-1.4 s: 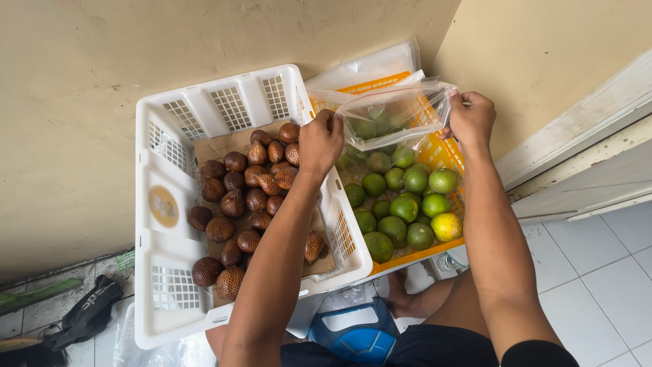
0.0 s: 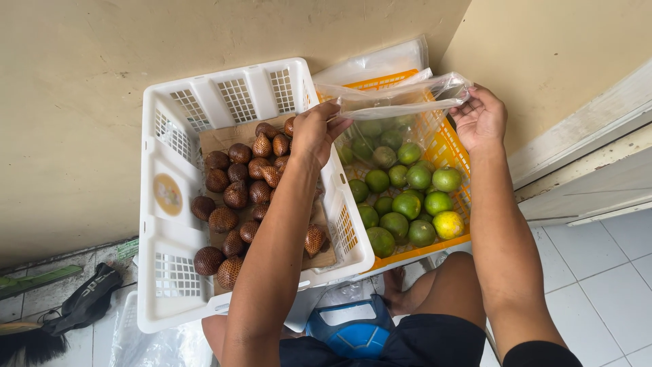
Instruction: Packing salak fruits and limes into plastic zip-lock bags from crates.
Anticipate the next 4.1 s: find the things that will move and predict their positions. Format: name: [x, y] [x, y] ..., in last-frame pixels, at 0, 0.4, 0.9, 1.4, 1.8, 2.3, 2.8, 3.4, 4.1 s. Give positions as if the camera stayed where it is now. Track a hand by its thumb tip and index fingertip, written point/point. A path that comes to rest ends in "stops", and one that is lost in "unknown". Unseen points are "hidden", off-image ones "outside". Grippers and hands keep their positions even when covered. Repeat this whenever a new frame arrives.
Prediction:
left hand: [338, 105]/[341, 104] [336, 110]/[337, 102] [328, 108]/[327, 103] [335, 110]/[330, 99] [327, 118]/[328, 109] [332, 115]/[333, 120] [347, 107]/[350, 117] [351, 116]/[344, 113] [347, 109]/[343, 106]
right hand: [471, 88]/[471, 86] [455, 94]/[467, 91] [472, 102]/[474, 88] [475, 84]/[463, 91] [459, 88]/[451, 89] [465, 82]/[456, 99] [459, 95]/[458, 97] [492, 79]/[467, 72] [444, 105]/[452, 84]

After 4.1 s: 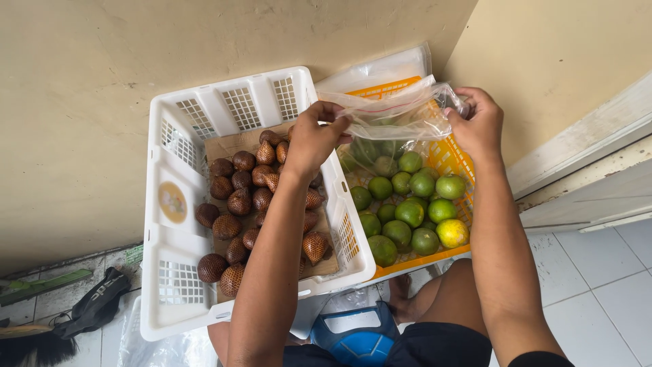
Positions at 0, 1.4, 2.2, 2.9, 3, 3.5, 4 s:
left hand: [348, 117]/[344, 113] [319, 111]/[310, 102] [332, 108]/[330, 106] [340, 100]/[340, 99] [343, 102]/[342, 100] [331, 111]/[331, 105] [301, 106]/[307, 106]
right hand: [448, 111]/[456, 90] [476, 92]/[479, 88] [467, 109]/[465, 91] [504, 94]/[487, 88] [504, 94]/[487, 87] [485, 92]/[487, 90] [475, 101]/[489, 100]

